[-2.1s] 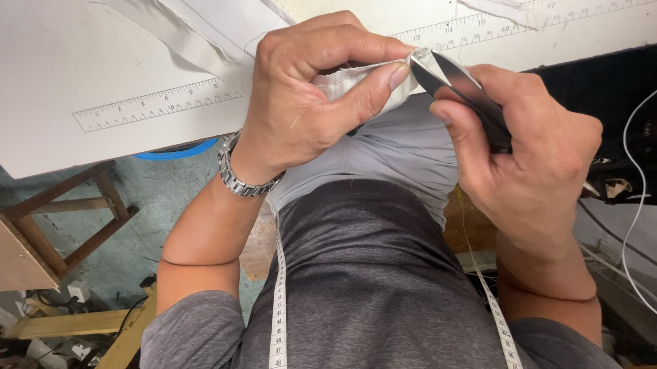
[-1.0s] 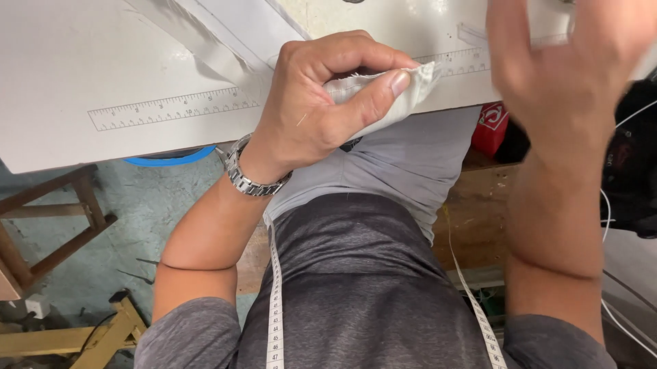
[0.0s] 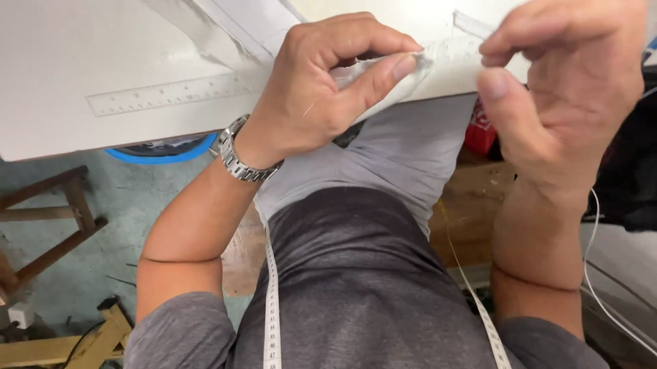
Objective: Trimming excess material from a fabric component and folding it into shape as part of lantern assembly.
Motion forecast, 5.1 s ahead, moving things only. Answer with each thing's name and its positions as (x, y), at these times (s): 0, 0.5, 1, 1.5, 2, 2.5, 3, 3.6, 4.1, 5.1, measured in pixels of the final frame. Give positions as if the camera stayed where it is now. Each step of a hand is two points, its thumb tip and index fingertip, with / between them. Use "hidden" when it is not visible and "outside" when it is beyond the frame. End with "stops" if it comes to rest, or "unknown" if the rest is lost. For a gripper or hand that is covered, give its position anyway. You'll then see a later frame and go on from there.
white fabric strip with frayed edges: (375, 78) (332, 63) (381, 129) (361, 83) (359, 98) (355, 106) (360, 101) (370, 95) (384, 93) (381, 29)
left hand: (411, 65)/(417, 63) (326, 24)/(332, 16) (399, 159)/(411, 153) (352, 72)/(300, 66) (379, 150)/(379, 147) (380, 157)/(372, 161) (393, 153)/(383, 156) (403, 138)/(398, 138) (416, 139)/(388, 160) (408, 80)/(419, 61)
right hand: (484, 66)/(526, 30) (356, 89)/(368, 54) (381, 77)/(383, 94) (454, 85)/(460, 69) (408, 131)/(401, 150) (405, 139)/(407, 151) (424, 137)/(436, 137) (407, 118)/(426, 153) (441, 129)/(496, 152) unknown

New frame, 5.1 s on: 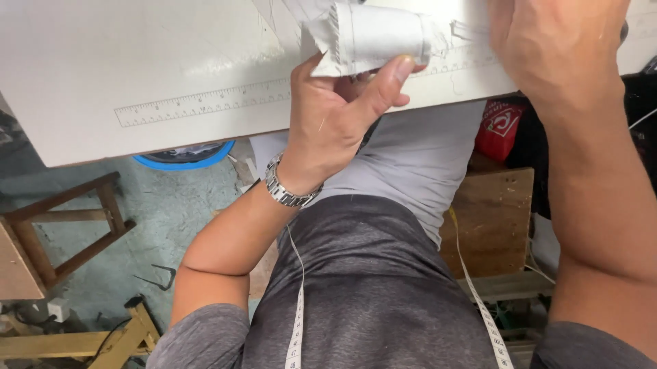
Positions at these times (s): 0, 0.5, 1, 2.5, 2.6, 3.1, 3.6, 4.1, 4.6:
white fabric strip with frayed edges: (372, 39) (365, 33) (378, 47) (384, 51) (384, 51) (386, 54) (383, 54) (384, 57) (379, 62)
large metal tailor's scissors: hidden (530, 52) (479, 117) (490, 121) (498, 124) (488, 132) (486, 132) (487, 136) (484, 137)
left hand: (399, 86)/(409, 68) (390, 84)/(389, 66) (409, 91)/(396, 73) (416, 79)/(417, 48) (415, 79)/(415, 50) (415, 86)/(402, 71) (415, 85)/(404, 71) (414, 92)/(399, 83) (395, 103)/(400, 90)

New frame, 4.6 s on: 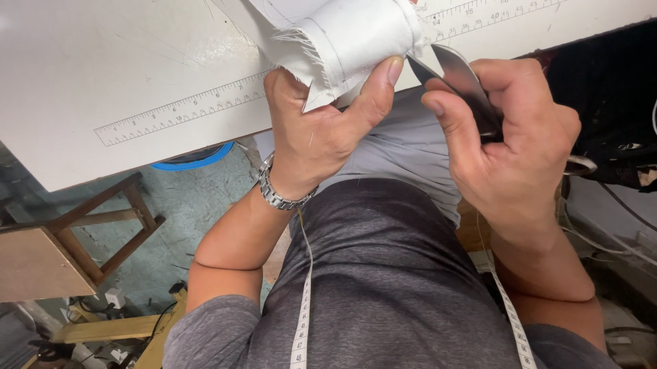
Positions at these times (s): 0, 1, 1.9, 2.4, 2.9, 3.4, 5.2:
large metal tailor's scissors: (487, 118) (488, 119) (481, 121) (544, 99) (483, 124) (481, 126) (503, 89)
left hand: (385, 83)/(386, 70) (313, 81)/(379, 78) (404, 74)/(381, 73) (397, 69)/(398, 40) (375, 77)/(389, 60) (408, 84)/(390, 75) (399, 91)/(390, 74)
right hand: (429, 91)/(461, 78) (436, 87)/(455, 86) (429, 94)/(456, 83) (488, 104)/(485, 98) (430, 92)/(455, 75) (432, 96)/(455, 83) (422, 86)/(451, 62)

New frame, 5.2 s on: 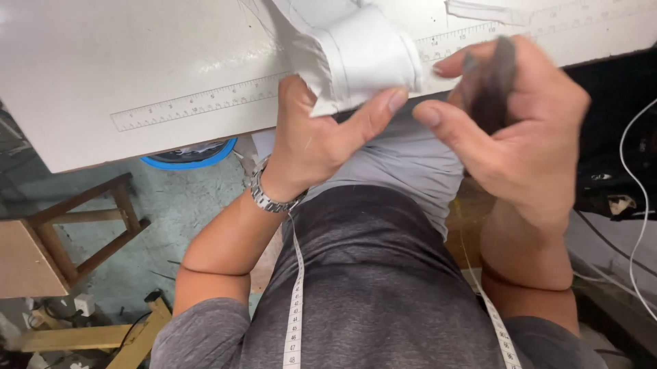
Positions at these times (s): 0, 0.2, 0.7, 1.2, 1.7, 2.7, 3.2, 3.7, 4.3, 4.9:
white fabric strip with frayed edges: (364, 56) (345, 73) (398, 67) (406, 71) (412, 71) (416, 74) (417, 75) (413, 79) (404, 83) (387, 76)
large metal tailor's scissors: (491, 100) (450, 101) (519, 85) (490, 84) (494, 84) (492, 87) (488, 90) (492, 94) hidden hidden
left hand: (401, 97)/(394, 82) (376, 137)/(334, 123) (425, 59)/(420, 48) (418, 41)/(418, 42) (419, 52)/(423, 40) (423, 53)/(428, 46) (421, 54)/(426, 48) (420, 57)/(422, 52) (416, 56)/(417, 59) (421, 71)/(415, 68)
right hand: (422, 93)/(448, 76) (403, 85)/(414, 94) (481, 73)/(483, 68) (441, 70)/(459, 62) (441, 72)/(462, 62) (442, 73)/(458, 72) (441, 73)/(461, 75) (443, 78)/(459, 78) outside/(561, 45) (460, 27)/(476, 16)

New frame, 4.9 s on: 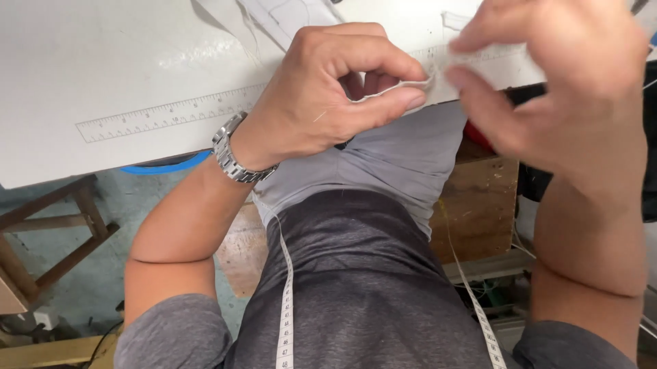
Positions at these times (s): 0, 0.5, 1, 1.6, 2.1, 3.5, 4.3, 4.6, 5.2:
white fabric strip with frayed edges: (388, 94) (405, 97) (390, 91) (392, 73) (408, 90) (391, 108) (386, 110) (402, 102) (330, 59)
left hand: (423, 91)/(417, 88) (429, 92)/(427, 94) (418, 86)/(412, 99) (409, 75)/(406, 72) (423, 72)/(414, 78) (431, 93)/(429, 102) (429, 94)/(423, 102) (419, 85)/(417, 91) (386, 167)/(371, 91)
right hand: (458, 45)/(475, 35) (441, 83)/(472, 76) (550, 40)/(574, 28) (420, 74)/(425, 47) (472, 52)/(493, 46) (441, 85)/(455, 84) (459, 85)/(467, 84) (517, 76)/(558, 82) (441, 80)/(426, 82)

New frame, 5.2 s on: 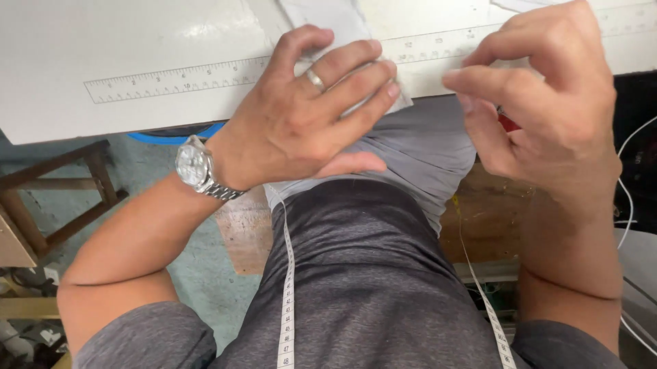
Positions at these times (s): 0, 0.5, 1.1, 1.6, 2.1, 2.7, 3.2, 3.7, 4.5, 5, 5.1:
white fabric strip with frayed edges: (349, 46) (350, 52) (356, 63) (357, 65) (359, 68) (361, 66) (357, 57) (330, 61) (360, 61) (360, 67) (354, 68)
left hand: (397, 167)/(389, 84) (386, 160)/(370, 96) (385, 161)/(367, 101) (387, 164)/(362, 103) (387, 166)/(364, 106) (386, 163)/(364, 105) (388, 153)/(356, 104) (356, 86)/(368, 93) (376, 39)/(376, 62) (375, 40)/(360, 80) (376, 40)/(362, 79)
right hand: (466, 78)/(449, 79) (443, 75)/(413, 91) (430, 78)/(401, 110) (401, 90)/(403, 93) (397, 89)/(405, 94) (404, 113)/(416, 109) (445, 146)/(466, 157) (454, 119)/(473, 112) (419, 59)/(406, 52) (410, 52)/(426, 78) (409, 45)/(424, 63)

